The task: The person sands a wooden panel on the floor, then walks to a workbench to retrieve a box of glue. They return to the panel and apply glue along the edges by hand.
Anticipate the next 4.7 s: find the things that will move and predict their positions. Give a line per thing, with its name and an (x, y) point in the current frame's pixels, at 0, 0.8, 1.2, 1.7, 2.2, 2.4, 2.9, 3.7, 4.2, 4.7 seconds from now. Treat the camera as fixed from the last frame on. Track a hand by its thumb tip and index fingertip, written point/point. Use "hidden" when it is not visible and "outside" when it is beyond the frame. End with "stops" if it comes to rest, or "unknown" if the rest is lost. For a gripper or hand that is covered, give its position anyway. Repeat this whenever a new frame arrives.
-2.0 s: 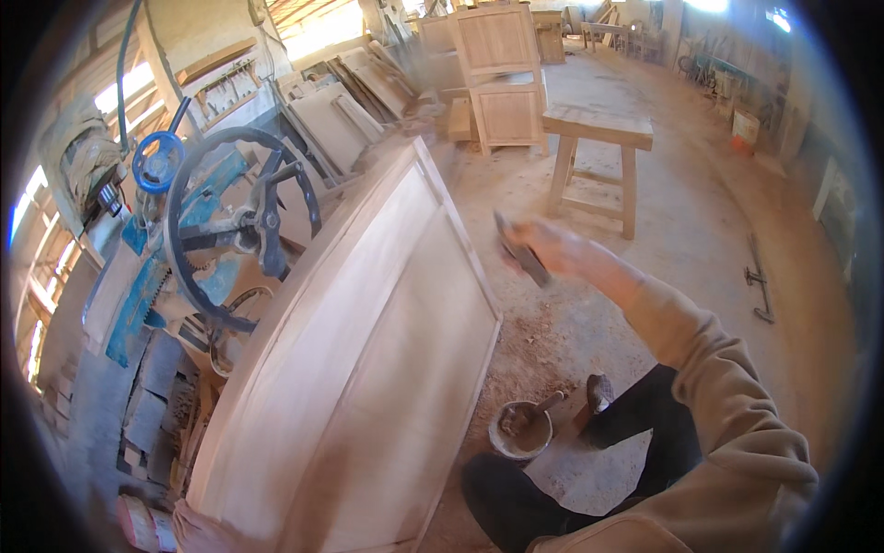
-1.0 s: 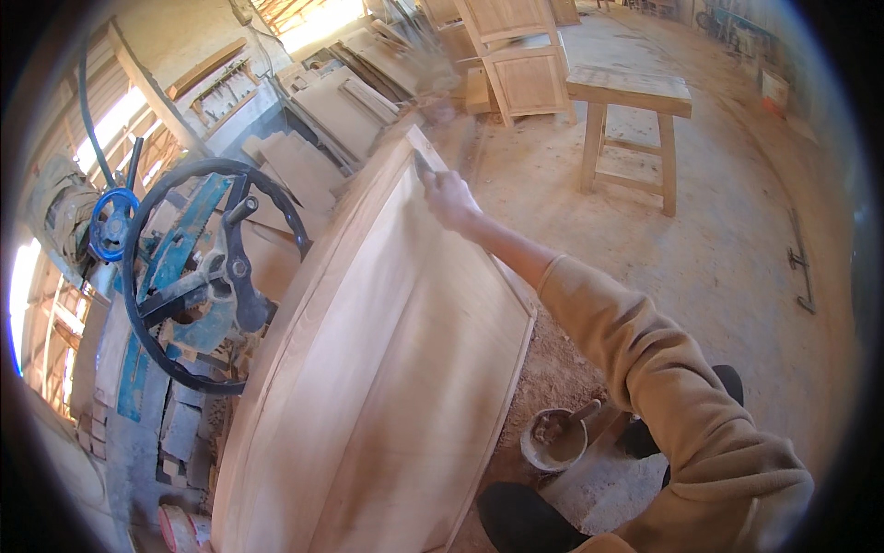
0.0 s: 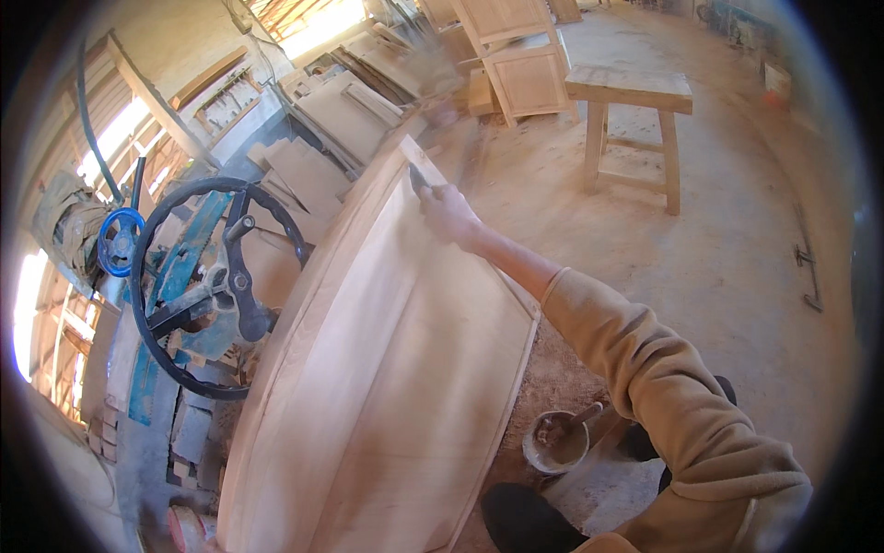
folded dark sandpaper: (418, 181) (417, 175) (419, 176) (398, 230) (405, 196) (424, 181) (417, 362) (412, 212) (385, 203) (384, 200)
right hand: (422, 188)/(425, 215) (421, 184)/(421, 208) (418, 184)/(428, 206) (398, 238)/(413, 256) (397, 213)/(398, 207) (409, 203)/(414, 202) (410, 378)/(431, 378) (423, 225)/(422, 230) (389, 212)/(389, 229) (390, 211)/(390, 233)

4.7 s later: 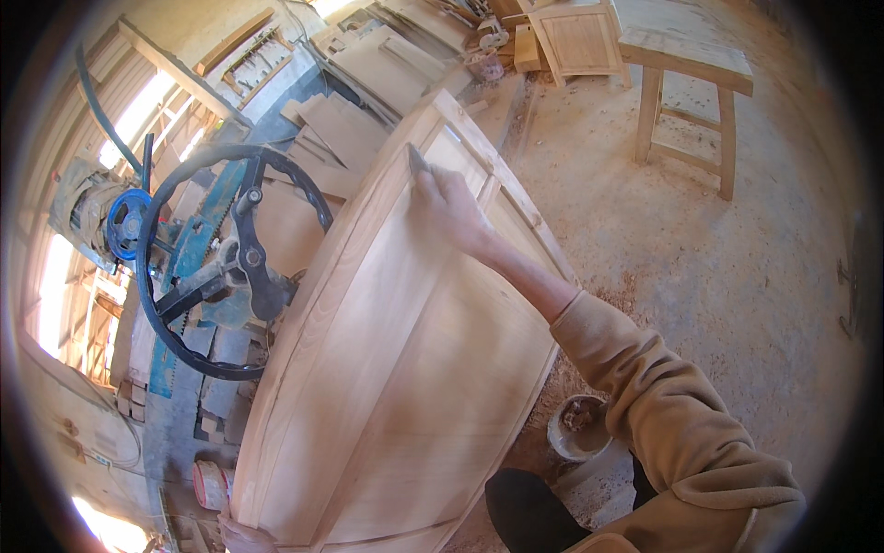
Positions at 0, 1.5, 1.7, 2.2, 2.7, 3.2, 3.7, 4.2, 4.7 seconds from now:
folded dark sandpaper: (417, 162) (395, 197) (381, 230) (416, 169) (413, 167) (406, 202) (430, 166) (403, 204) (452, 145)
right hand: (424, 174)/(424, 198) (395, 216)/(404, 238) (388, 235)/(402, 253) (418, 182)/(423, 209) (411, 186)/(415, 201) (405, 221)/(415, 246) (428, 179)/(429, 209) (398, 219)/(413, 233) (450, 158)/(448, 191)

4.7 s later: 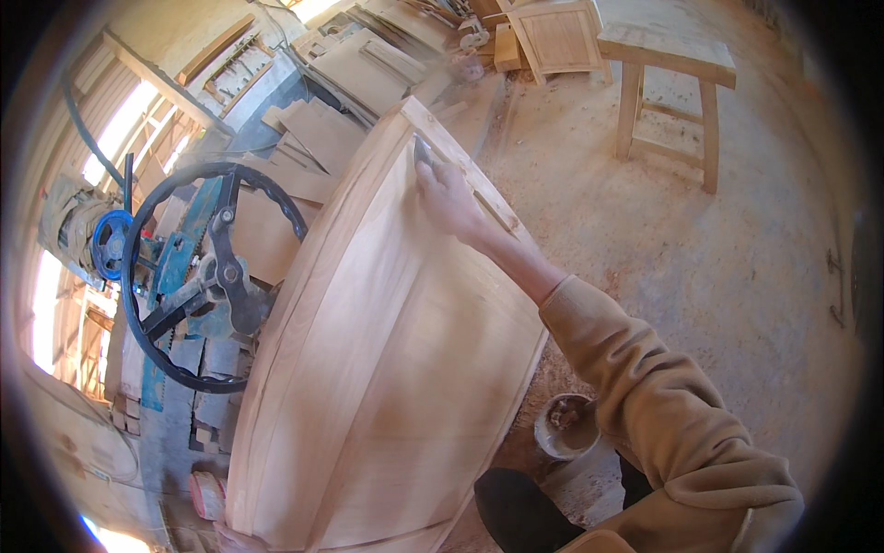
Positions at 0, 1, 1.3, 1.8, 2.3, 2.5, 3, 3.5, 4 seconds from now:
folded dark sandpaper: (423, 152) (351, 314) (337, 322) (315, 336) (306, 359) (291, 396) (295, 386) (291, 400) (300, 449)
left hand: (221, 519)/(210, 513) (218, 520)/(223, 515) (220, 516)/(227, 514) stops
right hand: (421, 166)/(421, 199) (356, 331)/(384, 346) (345, 336)/(369, 354) (321, 350)/(342, 369) (307, 377)/(323, 391) (299, 418)/(316, 423) (297, 402)/(314, 416) (293, 423)/(309, 437) (298, 468)/(314, 455)

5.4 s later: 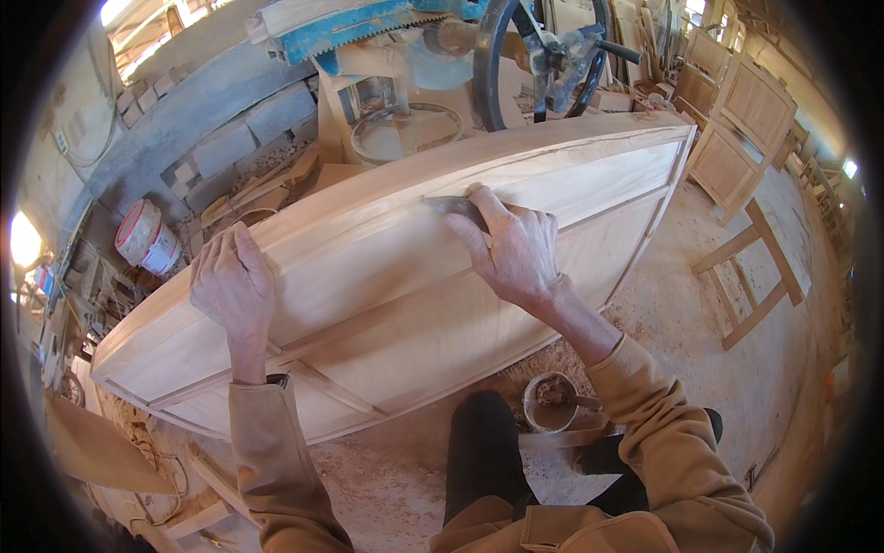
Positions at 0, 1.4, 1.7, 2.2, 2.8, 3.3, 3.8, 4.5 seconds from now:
folded dark sandpaper: (456, 209) (521, 207) (481, 191) (478, 190) (496, 181) (517, 172) (650, 240) (652, 427)
left hand: (238, 227)/(238, 229) (235, 228)/(238, 232) (235, 229)/(237, 232) (235, 230)/(235, 233) (230, 232)/(233, 232) (231, 232)/(233, 234) (233, 228)/(232, 233) (344, 243)/(343, 226)
right hand: (454, 217)/(474, 207) (514, 209)/(531, 207) (481, 206)/(500, 189) (477, 204)/(501, 196) (495, 191)/(520, 181) (522, 182)/(540, 177) (644, 238)/(653, 253) (660, 428)/(662, 419)

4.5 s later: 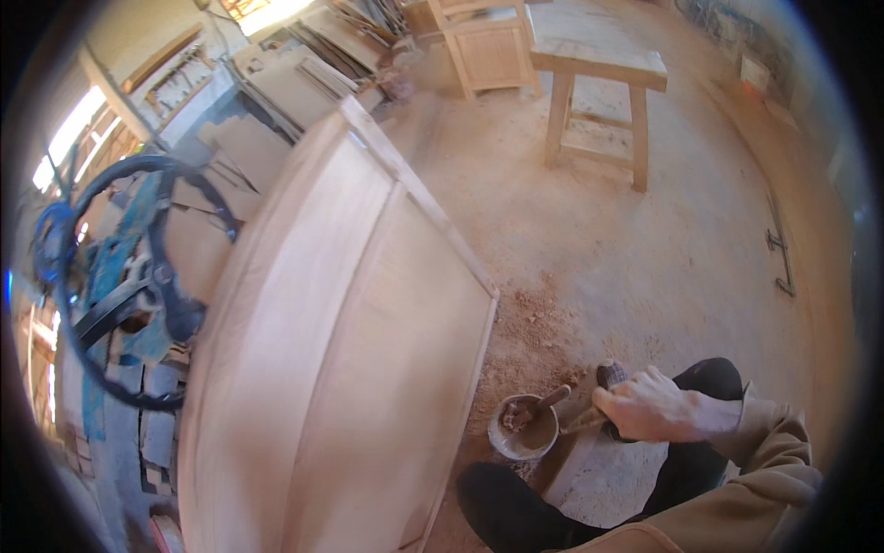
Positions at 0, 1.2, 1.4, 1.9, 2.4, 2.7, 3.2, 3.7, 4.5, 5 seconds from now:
folded dark sandpaper: (608, 422) (664, 445) (776, 384) (817, 269) hidden hidden hidden hidden outside outside
left hand: (234, 510)/(223, 502) (396, 470)/(387, 463) (449, 399)/(440, 398) (597, 189)/(593, 208) (625, 102)/(628, 118) (620, 70)/(622, 82) (613, 44)/(619, 56) (570, 23)/(575, 32) (548, 2)/(552, 8) outside/(532, 1)
right hand: (619, 414)/(614, 403) (659, 450)/(668, 454) (774, 380)/(772, 393) (820, 274)/(822, 287) (820, 171)/(825, 180) (795, 128)/(802, 138) (721, 58)/(726, 64) (682, 27)/(687, 30) outside/(626, 1) outside

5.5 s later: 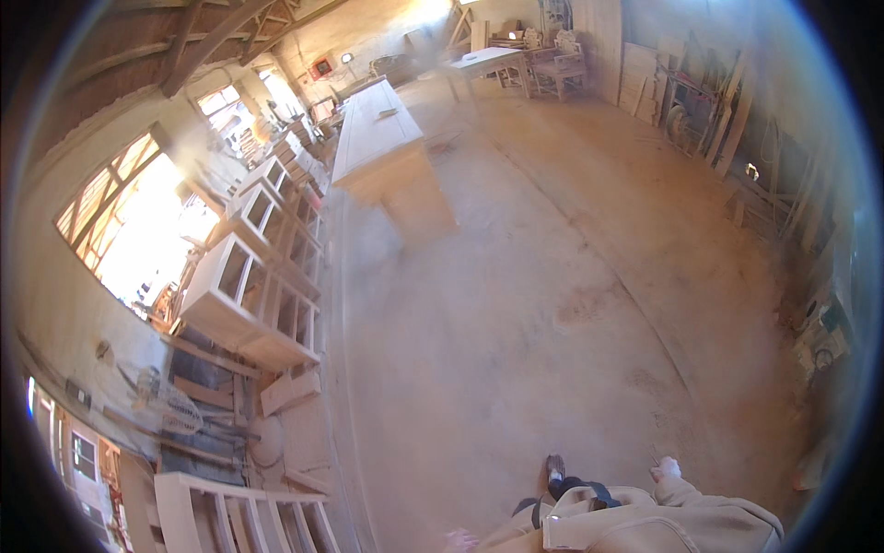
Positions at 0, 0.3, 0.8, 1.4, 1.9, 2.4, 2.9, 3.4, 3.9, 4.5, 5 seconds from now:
folded dark sandpaper: (645, 439) (618, 385) (635, 332) (575, 207) (556, 164) (552, 140) (521, 115) (519, 106) (473, 94) (464, 92) (439, 91)
left hand: (462, 519)/(466, 521) (455, 468)/(458, 472) (449, 338)/(451, 344) (467, 241)/(471, 247) (461, 197)/(465, 202) (457, 158)/(460, 160) (454, 143)/(457, 145) (448, 124)/(450, 128) (437, 120)/(440, 123) (413, 109)/(415, 111) (400, 105)/(402, 105)
right hand: (653, 471)/(658, 471) (614, 386)/(621, 391) (633, 340)/(638, 345) (574, 208)/(580, 212) (555, 164)/(562, 167) (550, 139)/(556, 141) (521, 116)/(525, 117) (518, 105)/(521, 106) (474, 93)/(477, 95) (463, 92)/(467, 92) (438, 91)/(441, 91)

